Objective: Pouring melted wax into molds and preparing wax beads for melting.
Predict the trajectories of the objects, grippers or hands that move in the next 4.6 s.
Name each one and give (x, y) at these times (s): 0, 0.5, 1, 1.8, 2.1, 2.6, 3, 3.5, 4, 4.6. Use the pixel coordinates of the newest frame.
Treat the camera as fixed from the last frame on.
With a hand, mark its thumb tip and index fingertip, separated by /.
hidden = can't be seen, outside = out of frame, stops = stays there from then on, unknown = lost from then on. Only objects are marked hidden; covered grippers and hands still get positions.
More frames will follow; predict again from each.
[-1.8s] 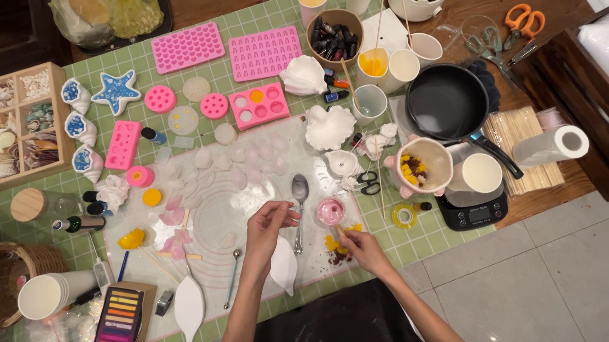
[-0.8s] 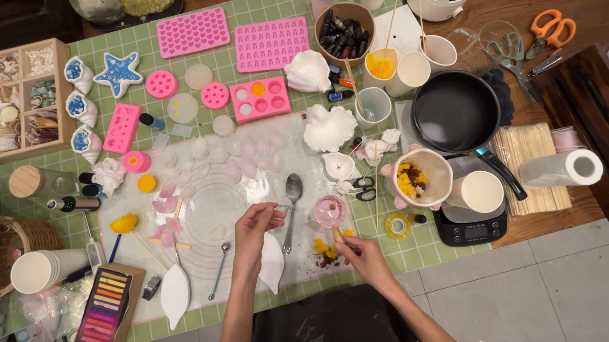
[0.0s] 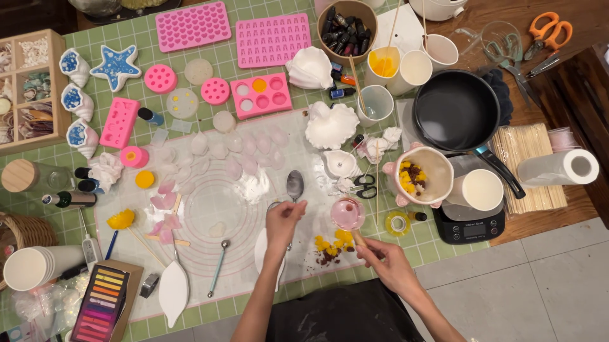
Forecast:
small glass wax cup with wooden handle: (347, 214) (370, 217) (367, 213) (351, 218) (346, 216) (341, 211) stops
small crumpled tissue: (344, 185) (341, 186) (313, 215) (352, 187) (366, 212) stops
toilet paper roll: (562, 168) (562, 168) (562, 168) (562, 168) (562, 168) (562, 168) (562, 168) (563, 169) (560, 177) (600, 169)
left hand: (304, 203)/(303, 209) (339, 190)/(333, 187) (309, 215)/(304, 208) (340, 185)/(343, 183) (351, 176)/(359, 168) (321, 181)/(323, 177) (328, 180)/(329, 175) (352, 182)/(355, 174) (513, 192)/(497, 133) (418, 215)/(407, 201)
right hand: (358, 250)/(355, 241) (378, 254)/(376, 244) (376, 250)/(374, 243) (362, 250)/(359, 244) (355, 246)/(353, 240) (349, 243)/(350, 235) (471, 200)/(476, 184) (581, 166)/(598, 165) (585, 176)/(575, 162) (589, 154)/(564, 141)

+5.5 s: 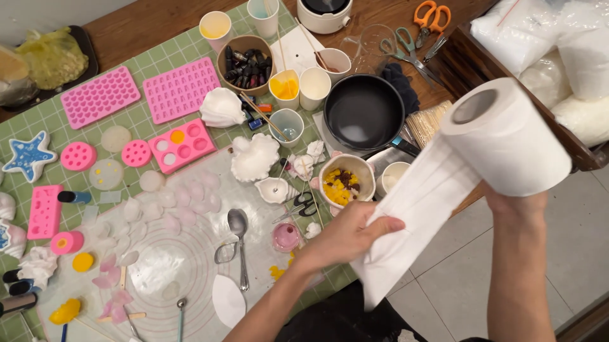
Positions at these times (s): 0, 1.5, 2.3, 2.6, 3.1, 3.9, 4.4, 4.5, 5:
small glass wax cup with wooden handle: (286, 237) hidden (284, 246) (285, 247) (295, 231) (279, 248) (276, 253) (274, 255) (283, 258)
toilet paper roll: (507, 136) (464, 156) stops
torn length of toilet paper: (404, 223) (294, 252) (225, 263) (237, 262) (289, 243) (279, 251) stops
left hand: (404, 228)/(403, 227) (246, 248)/(239, 223) (199, 277)/(208, 263) (216, 272)/(226, 262) (274, 246)/(270, 240) (258, 257)/(249, 243) (245, 258)/(238, 248) (242, 256)/(234, 248) (267, 217)/(263, 221)
right hand: (509, 139)/(494, 117) (280, 269)/(278, 247) (302, 262)/(308, 253) (297, 266)/(301, 263) (307, 256)/(311, 247) (295, 266)/(298, 260) (293, 271)/(298, 260) (293, 271)/(299, 259) (388, 212)/(387, 212)

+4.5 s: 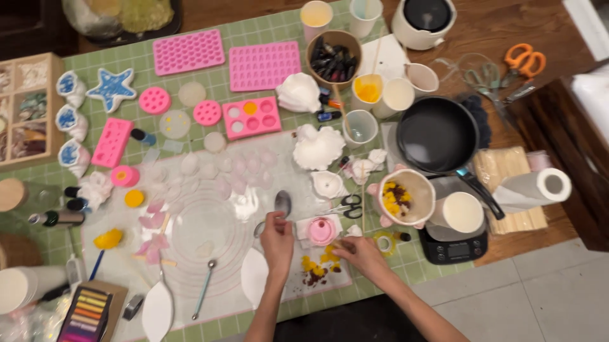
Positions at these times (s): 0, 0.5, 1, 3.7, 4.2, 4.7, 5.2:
zip bag of white wax beads: hidden outside outside outside (603, 180) (493, 212) (498, 203)
left hand: (290, 224)/(285, 214) (336, 189)/(330, 193) (536, 135)/(523, 141) outside (522, 238)/(478, 205) (489, 242)/(442, 222) (480, 224)/(445, 204)
right hand: (335, 252)/(341, 243) (456, 217)/(454, 217) outside unknown

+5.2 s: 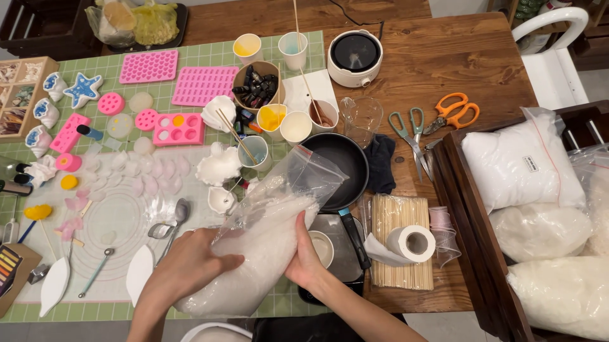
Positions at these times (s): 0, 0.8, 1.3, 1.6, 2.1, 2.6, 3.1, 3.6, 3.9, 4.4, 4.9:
zip bag of white wax beads: (257, 242) (254, 241) (253, 234) (251, 236) (250, 233) (250, 240) (251, 239) (255, 241) (260, 227) (239, 216) (298, 171)
left hand: (242, 260)/(236, 235) (241, 244)/(233, 231) (234, 242)/(236, 222) (230, 240)/(214, 229) (231, 238)/(237, 218) (223, 252)/(206, 244) (225, 250)/(216, 238) (226, 258)/(225, 242) (225, 252)/(227, 237) (212, 250)/(215, 224) (291, 199)/(292, 175)
right hand: (305, 212)/(267, 217) (309, 207)/(267, 211) (315, 201)/(278, 201) (313, 204)/(278, 205) (310, 207)/(280, 204) (324, 199)/(290, 195) (324, 197)/(294, 193) (329, 196)/(299, 190) (334, 187)/(307, 176) (289, 190)/(283, 160) (361, 113)/(353, 92)

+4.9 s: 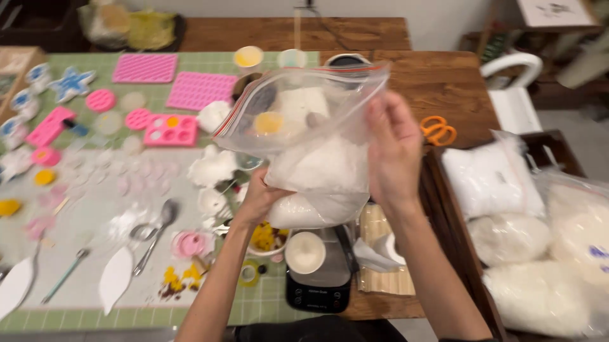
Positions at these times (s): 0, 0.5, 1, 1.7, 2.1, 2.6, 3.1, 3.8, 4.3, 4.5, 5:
zip bag of white wax beads: (314, 161) (565, 169) (547, 212) (526, 216) (531, 223) (533, 225) (531, 225) (531, 229) (526, 234) (527, 232) (527, 227)
left hand: (297, 193)/(299, 172) (495, 193)/(510, 163) (544, 171)/(541, 160) (502, 164)/(493, 164) (506, 171)/(499, 170) (527, 168)/(523, 166) (547, 170)/(543, 170) (542, 174)/(523, 177) (514, 180)/(493, 187) (498, 180)/(485, 185) (472, 180)/(465, 181)
right hand: (382, 106)/(374, 91) outside outside (603, 170)/(595, 177) (590, 176)/(587, 170) (578, 171)/(574, 168) (569, 173)/(566, 171) (574, 165)/(570, 166) (571, 161)/(561, 169) (576, 163)/(565, 171) (603, 163)/(584, 173)

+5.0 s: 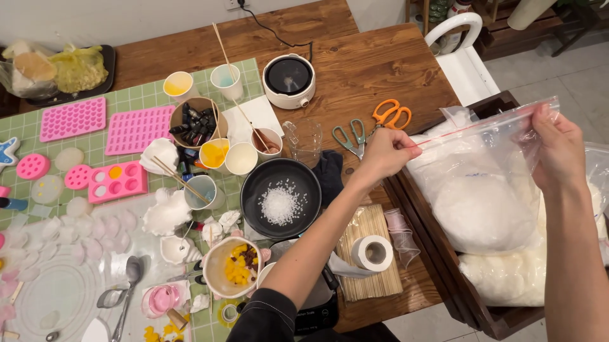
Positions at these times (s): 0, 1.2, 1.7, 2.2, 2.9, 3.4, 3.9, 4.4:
zip bag of white wax beads: (481, 190) (481, 190) (479, 191) (480, 191) (477, 191) (473, 199) (472, 175) (472, 175)
black frying pan: (281, 198) (281, 198) (281, 198) (281, 198) (281, 198) (281, 198) (271, 186) (259, 188)
left hand: (420, 151)/(414, 154) (454, 140)/(451, 141) (464, 138)/(460, 140) (476, 134)/(471, 136) (480, 130)/(476, 131) (416, 177)/(424, 165) (211, 168)/(215, 161) (200, 176)/(205, 170)
right hand: (542, 107)/(526, 121) (538, 105)/(524, 116) (517, 117)/(511, 113) (505, 127)/(503, 121) (507, 118)/(500, 119) (476, 145)/(500, 127) (313, 250)/(325, 234) (301, 249)/(309, 242)

